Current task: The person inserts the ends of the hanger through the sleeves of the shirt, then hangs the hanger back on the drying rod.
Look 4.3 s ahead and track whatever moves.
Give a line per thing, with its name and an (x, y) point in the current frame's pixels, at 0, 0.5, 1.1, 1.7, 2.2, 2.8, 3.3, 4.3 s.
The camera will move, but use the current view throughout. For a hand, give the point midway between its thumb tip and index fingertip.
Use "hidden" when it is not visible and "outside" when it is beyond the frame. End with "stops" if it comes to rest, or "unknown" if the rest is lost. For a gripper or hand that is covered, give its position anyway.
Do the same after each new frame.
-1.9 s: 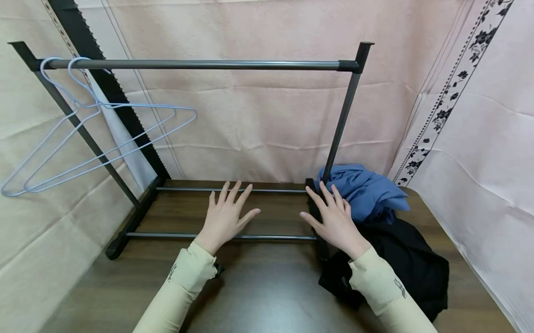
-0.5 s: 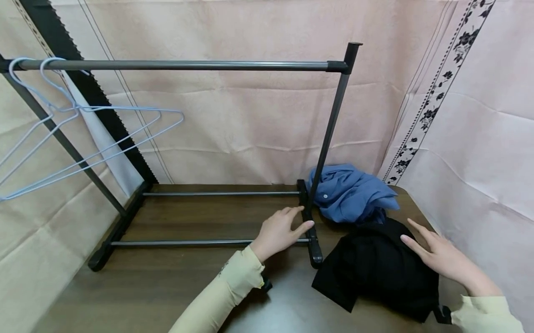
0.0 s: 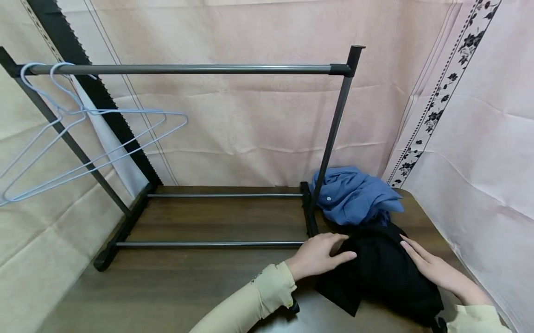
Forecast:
black shirt: (381, 269) (381, 266) (382, 256) (350, 220) (289, 225) (275, 242) (284, 255) (271, 224)
left hand: (349, 244) (360, 257) (363, 241) (320, 201) (276, 212) (261, 236) (261, 246) (207, 214)

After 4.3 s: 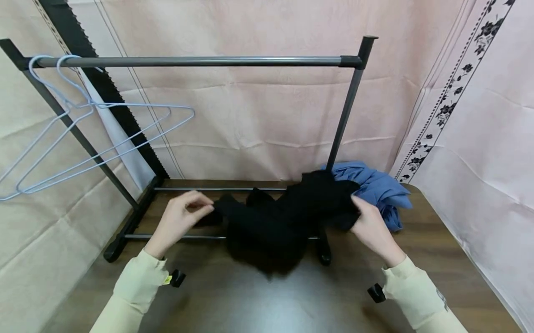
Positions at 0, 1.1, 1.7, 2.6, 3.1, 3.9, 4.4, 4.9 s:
black shirt: (277, 219) (275, 241) (274, 207) (271, 241) (266, 246) (262, 234) (264, 192) (254, 182)
left hand: (213, 208) (237, 224) (218, 185) (212, 217) (230, 228) (213, 191) (190, 121) (191, 121)
right hand: (343, 209) (297, 229) (322, 198) (308, 196) (273, 240) (293, 193) (315, 123) (319, 111)

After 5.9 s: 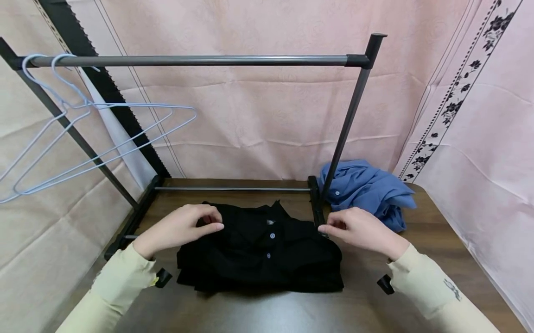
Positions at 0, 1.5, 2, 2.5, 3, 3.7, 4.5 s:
black shirt: (261, 250) (268, 244) (263, 253) (264, 255) (268, 258) (269, 259) (273, 251)
left hand: (223, 231) (219, 217) (223, 280) (224, 273) (242, 233) (247, 249) (242, 225)
right hand: (321, 234) (326, 204) (322, 267) (321, 273) (303, 230) (291, 240) (291, 194)

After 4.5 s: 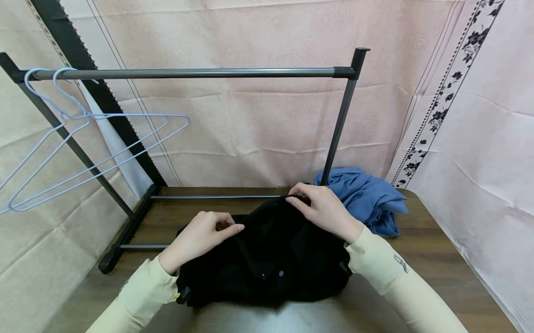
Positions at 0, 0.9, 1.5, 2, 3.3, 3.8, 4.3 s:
left hand: (238, 231) (244, 217) (244, 214) (249, 209) (260, 191) (255, 185) (249, 179)
right hand: (286, 200) (290, 190) (294, 186) (291, 186) (288, 198) (289, 203) (288, 208)

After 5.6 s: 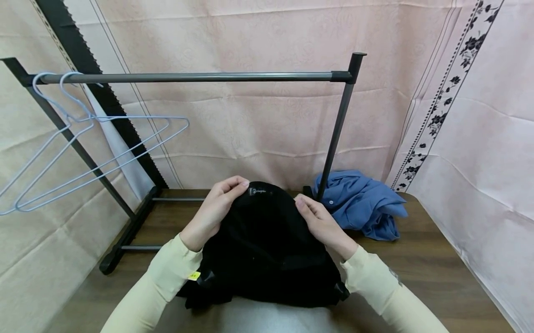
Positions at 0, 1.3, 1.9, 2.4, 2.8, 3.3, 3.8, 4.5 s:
left hand: (250, 187) (243, 210) (239, 201) (244, 207) (238, 203) (222, 194) (168, 154) (26, 158)
right hand: (291, 208) (276, 185) (273, 180) (274, 174) (273, 172) (273, 169) (276, 171) (281, 173)

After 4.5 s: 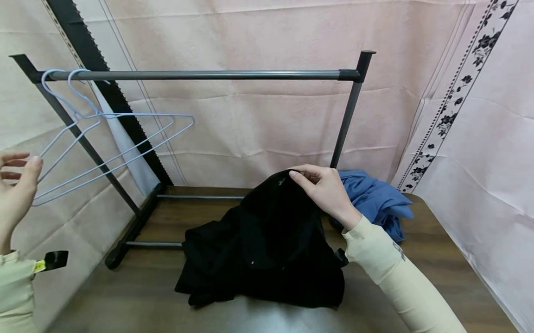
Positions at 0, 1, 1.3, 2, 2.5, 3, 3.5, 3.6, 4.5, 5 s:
light blue wire hanger: (104, 134) (113, 135) (114, 135) (116, 125) (140, 133) (162, 149) (187, 176) (190, 178) (241, 204) (265, 204)
left hand: (35, 155) (75, 184) (71, 184) (66, 174) (86, 181) (101, 191) (124, 203) (127, 204) (173, 213) (200, 212)
right hand: (286, 172) (286, 178) (286, 178) (289, 178) (293, 177) (298, 174) (298, 172) (298, 172) (295, 167) (292, 169)

